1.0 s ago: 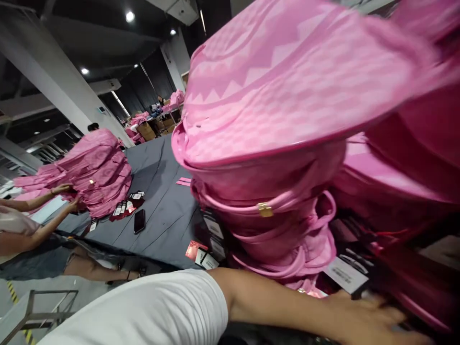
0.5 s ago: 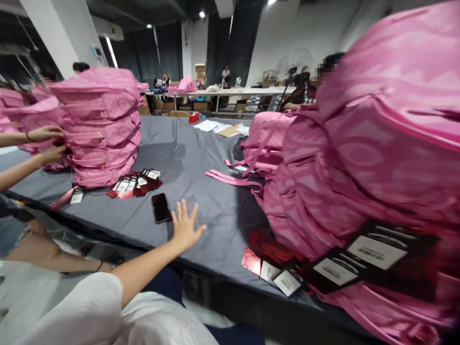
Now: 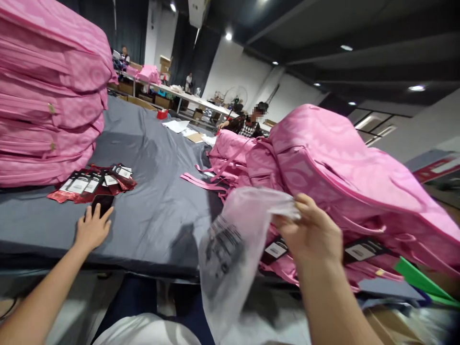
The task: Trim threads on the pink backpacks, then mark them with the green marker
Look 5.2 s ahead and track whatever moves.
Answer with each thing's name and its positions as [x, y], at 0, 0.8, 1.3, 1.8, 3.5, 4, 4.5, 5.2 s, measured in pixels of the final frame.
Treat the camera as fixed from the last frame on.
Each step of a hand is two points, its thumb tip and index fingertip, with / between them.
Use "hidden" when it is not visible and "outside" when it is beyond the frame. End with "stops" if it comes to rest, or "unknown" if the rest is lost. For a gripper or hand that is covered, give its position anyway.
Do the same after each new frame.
pink backpack: [331, 163] [331, 163] [331, 163] [331, 163] [232, 213] [175, 257] [175, 254] [165, 249]
green marker: hidden hidden hidden hidden [367, 310] [276, 298] [222, 273] [222, 288]
clear plastic bag of black pieces: [231, 251] [190, 219] [187, 211] [188, 212] hidden [183, 174] stops
left hand: [109, 220]/[111, 208] [216, 242]/[216, 220] [214, 204]/[212, 202] [214, 226]/[215, 209] unknown
right hand: [304, 205]/[305, 199] [212, 258]/[211, 249] [207, 215]/[205, 207] unknown

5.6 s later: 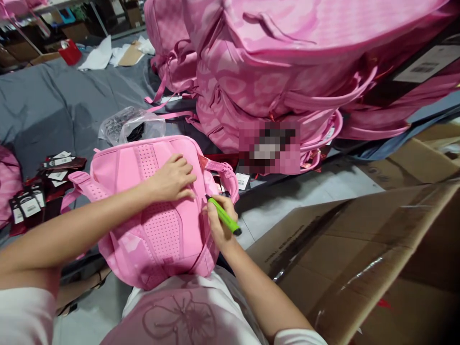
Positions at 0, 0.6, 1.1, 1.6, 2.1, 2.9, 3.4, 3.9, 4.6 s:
pink backpack: [155, 213] [145, 203] [143, 202] [147, 205] [128, 204] [177, 242] [182, 230] [178, 231] [184, 223]
green marker: [224, 216] [221, 204] [218, 199] [217, 205] [228, 251] [188, 249] [197, 199] [189, 185] [203, 201]
left hand: [195, 183]/[185, 172] [195, 203]/[188, 196] [194, 201]/[187, 196] [195, 201]/[187, 194] [173, 212]/[152, 201] [164, 194]/[166, 160] [172, 196]/[181, 161] [166, 190]/[170, 156] [173, 186]/[180, 158]
right hand: [207, 208]/[209, 199] [202, 194]/[203, 203] [199, 192]/[201, 202] [197, 194]/[199, 202] [201, 225]/[192, 213] [171, 231]/[165, 221] [181, 194]/[179, 176] [187, 191]/[181, 171] [185, 196]/[191, 188]

